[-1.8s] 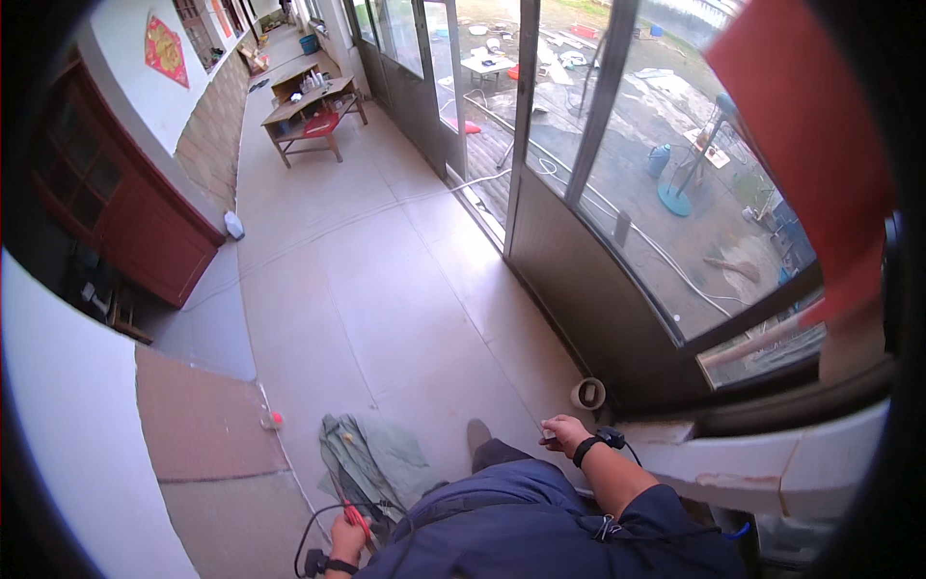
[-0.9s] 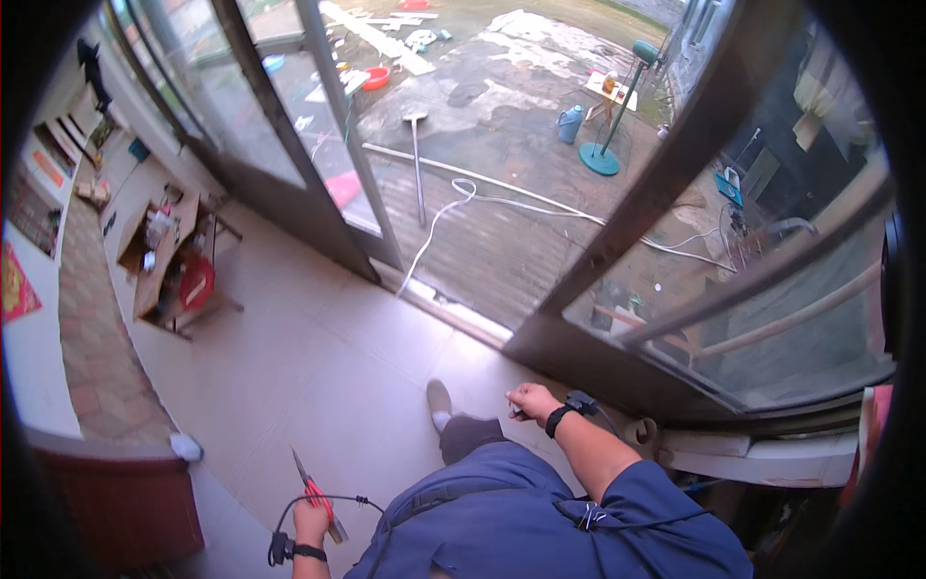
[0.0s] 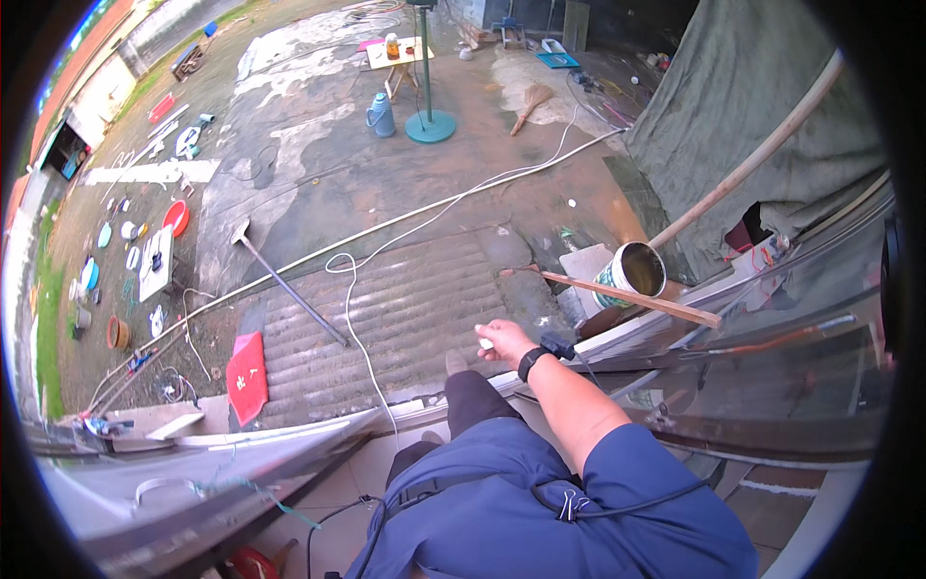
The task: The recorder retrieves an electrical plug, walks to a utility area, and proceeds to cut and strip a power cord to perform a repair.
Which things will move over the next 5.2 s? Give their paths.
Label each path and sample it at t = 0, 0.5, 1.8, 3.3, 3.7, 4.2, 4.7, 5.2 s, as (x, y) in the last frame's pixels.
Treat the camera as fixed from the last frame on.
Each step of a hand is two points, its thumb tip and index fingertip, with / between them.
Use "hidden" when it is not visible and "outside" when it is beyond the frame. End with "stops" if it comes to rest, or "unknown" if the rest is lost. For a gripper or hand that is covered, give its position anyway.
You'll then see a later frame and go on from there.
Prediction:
red-handled scissors: hidden hidden hidden (548, 52) (574, 51) (606, 55) (641, 63) (660, 69)
small white electrical plug: (486, 343) (518, 239) (567, 162) (627, 81) (645, 91) (670, 95) (690, 98) (713, 110)
flat dark metal blade tool: hidden hidden hidden hidden hidden hidden (634, 60) (678, 76)
left hand: (374, 544)/(367, 544) (335, 415)/(328, 420) (452, 139)/(445, 143) (546, 53)/(546, 54) (575, 53)/(572, 54) (605, 54)/(602, 55) (640, 64)/(638, 62) (660, 70)/(659, 70)
right hand: (478, 328)/(481, 336) (517, 224)/(518, 233) (572, 158)/(567, 160) (632, 82)/(628, 82) (650, 92)/(646, 92) (674, 97)/(672, 97) (693, 100)/(692, 99) (717, 111)/(714, 113)

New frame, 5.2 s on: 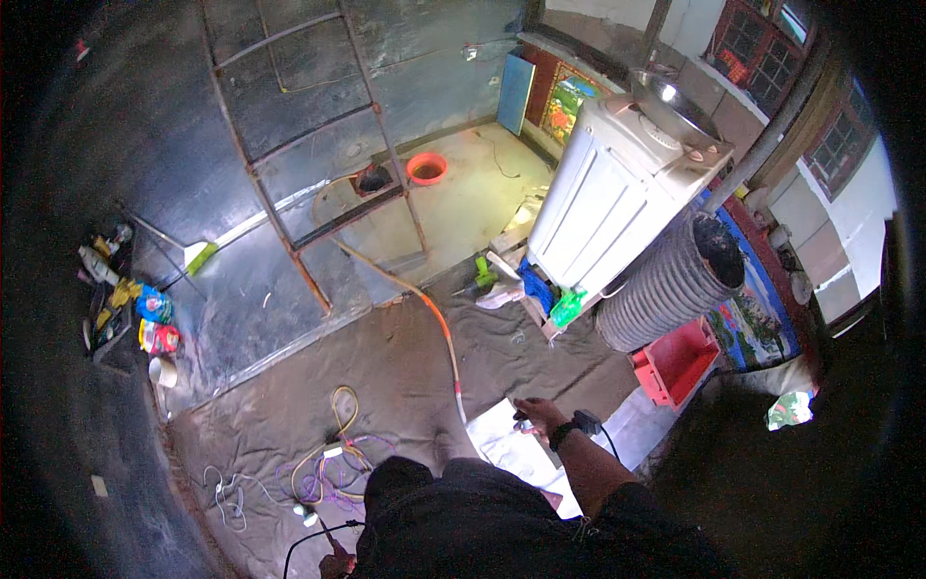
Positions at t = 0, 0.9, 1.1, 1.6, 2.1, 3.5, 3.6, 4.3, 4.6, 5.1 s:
red-handled scissors: (336, 547) (365, 202) (413, 165) (459, 150) (468, 128) (537, 86) (543, 83) (546, 44) (549, 48) (543, 38)
flat dark metal blade tool: (365, 521) (359, 220) (413, 179) (463, 154) (485, 143) (552, 91) (556, 88) (560, 50) stops
thin tester screwdriver: hidden hidden hidden hidden hidden (539, 90) (543, 87) (550, 99) (551, 103) (558, 102)
left hand: (352, 554)/(338, 548) (368, 217)/(361, 220) (420, 176)/(419, 180) (470, 157)/(468, 166) (475, 133)/(472, 138) (533, 90)/(534, 90) (540, 86)/(540, 84) (545, 50)/(547, 45) (548, 50)/(551, 46) (545, 44)/(543, 41)
right hand: (516, 401)/(515, 408) (479, 226)/(477, 236) (456, 185)/(456, 195) (467, 166)/(465, 181) (484, 140)/(482, 156) (544, 86)/(544, 91) (546, 85)/(547, 90) (549, 95)/(552, 105) (553, 99)/(555, 110) (560, 101)/(557, 105)

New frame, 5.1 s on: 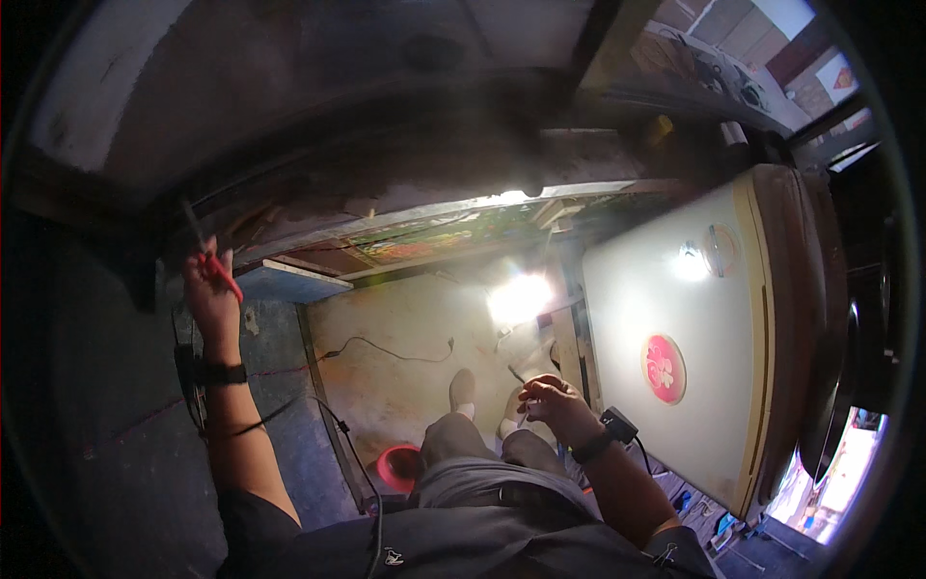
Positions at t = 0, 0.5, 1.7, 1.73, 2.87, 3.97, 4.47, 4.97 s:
red-handled scissors: (205, 250) (382, 381) (366, 464) (367, 472) (389, 506) (589, 470) (609, 463) (612, 500)
thin tester screwdriver: (519, 378) (548, 380) hidden hidden (580, 427) (591, 542) (514, 558) (433, 562)
left hand: (231, 255)/(217, 251) (400, 386)/(404, 393) (386, 465)/(390, 468) (387, 472)/(390, 475) (403, 505)/(405, 510) (573, 485)/(578, 472) (599, 470)/(606, 457) (604, 501)/(608, 497)
right hand: (539, 388)/(530, 386) (571, 376)/(552, 369) (590, 178)/(600, 146) (594, 181)/(606, 150) (590, 440)/(591, 422) (590, 548)/(581, 544) (525, 564)/(519, 558) (423, 567)/(418, 558)

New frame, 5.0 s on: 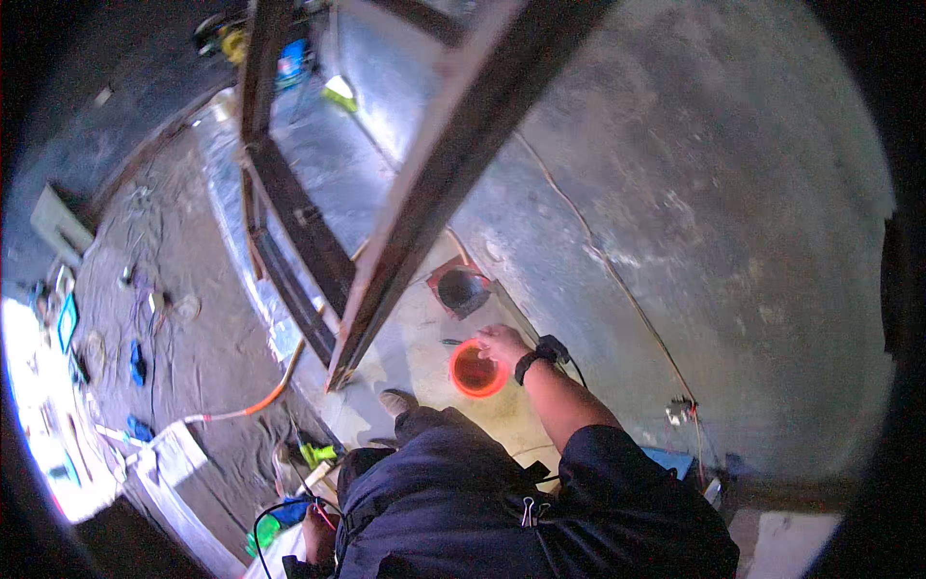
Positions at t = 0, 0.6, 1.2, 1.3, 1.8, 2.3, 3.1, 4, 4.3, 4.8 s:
red-handled scissors: (321, 512) hidden hidden hidden hidden hidden hidden hidden (506, 418) (610, 465)
thin tester screwdriver: (460, 343) hidden hidden hidden hidden hidden (647, 421) hidden hidden hidden
twisted red and blue wire: hidden hidden (718, 421) (718, 421) (718, 421) (717, 429) (667, 413) (647, 424) (669, 440) (689, 447)
thin black cord with plug: (526, 450) (526, 450) (526, 450) (526, 450) (526, 450) (526, 450) (527, 442) (488, 464) (500, 471) hidden
left hand: (336, 514)/(323, 507) (270, 470)/(275, 457) (316, 455)/(313, 448) (330, 457)/(325, 452) (372, 447)/(369, 446) (355, 445)/(355, 431) (378, 461)/(369, 448) (371, 441)/(373, 427) (497, 441)/(498, 428) (600, 489)/(600, 481)
right hand: (474, 339)/(477, 338) (546, 423)/(546, 421) (645, 460)/(648, 457) (658, 447)/(662, 444) (689, 433)/(687, 430) (698, 429)/(701, 425) (642, 424)/(645, 423) (586, 441)/(585, 438) (620, 459)/(613, 454) (634, 458)/(631, 449)

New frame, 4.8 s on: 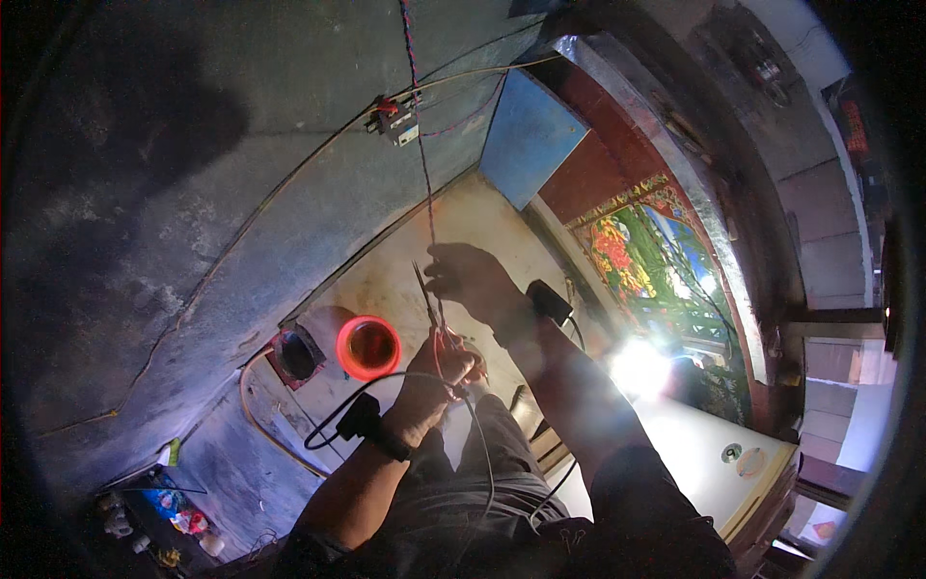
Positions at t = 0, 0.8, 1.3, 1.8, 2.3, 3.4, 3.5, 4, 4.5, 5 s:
red-handled scissors: (437, 327) (419, 326) (463, 394) (498, 398) (489, 400) (471, 405) (463, 408) (425, 415) (387, 422) (373, 437)
twisted red and blue wire: (425, 166) (470, 183) (536, 224) (514, 226) (503, 222) (468, 207) (459, 208) (433, 207) (444, 206) (432, 150)
left hand: (471, 359)/(462, 344) (458, 368)/(449, 350) (465, 430)/(468, 400) (486, 438)/(497, 404) (475, 449)/(483, 407) (455, 439)/(454, 425) (446, 443)/(448, 423) (412, 452)/(412, 431) (388, 458)/(377, 437) (388, 474)/(376, 459)
right hand: (444, 259)/(433, 251) (532, 385)/(507, 370) (583, 381)/(565, 375) (559, 392)/(546, 385) (555, 398)/(545, 388) (480, 324)/(476, 326) (476, 326)/(466, 320) (430, 322)/(436, 328) (461, 298)/(453, 301) (477, 237)/(484, 222)

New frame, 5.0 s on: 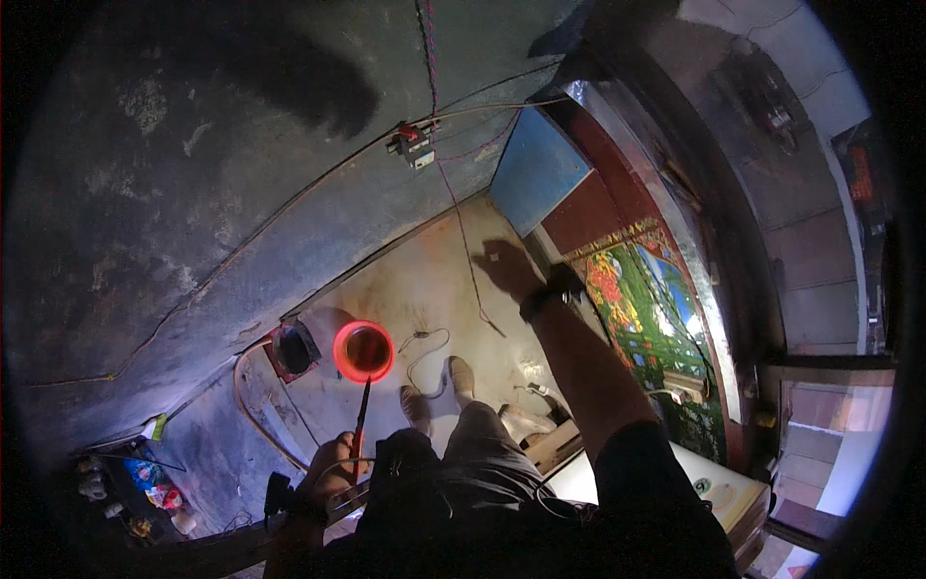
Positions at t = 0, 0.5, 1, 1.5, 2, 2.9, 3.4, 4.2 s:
red-handled scissors: (359, 430) (354, 455) (350, 437) (283, 247) (486, 163) (507, 342) (615, 329) (582, 392)
twisted red and blue wire: (443, 174) (446, 73) outside hidden outside (499, 361) (551, 281) (573, 174)
left hand: (369, 466)/(360, 451) (367, 473)/(365, 469) (364, 461)/(364, 459) (340, 290)/(324, 262) (569, 215)/(536, 187) (526, 362)/(524, 357) (623, 365)/(611, 356) (572, 433)/(574, 416)
right hand: (475, 258)/(483, 245) (437, 65)/(442, 54) outside unknown

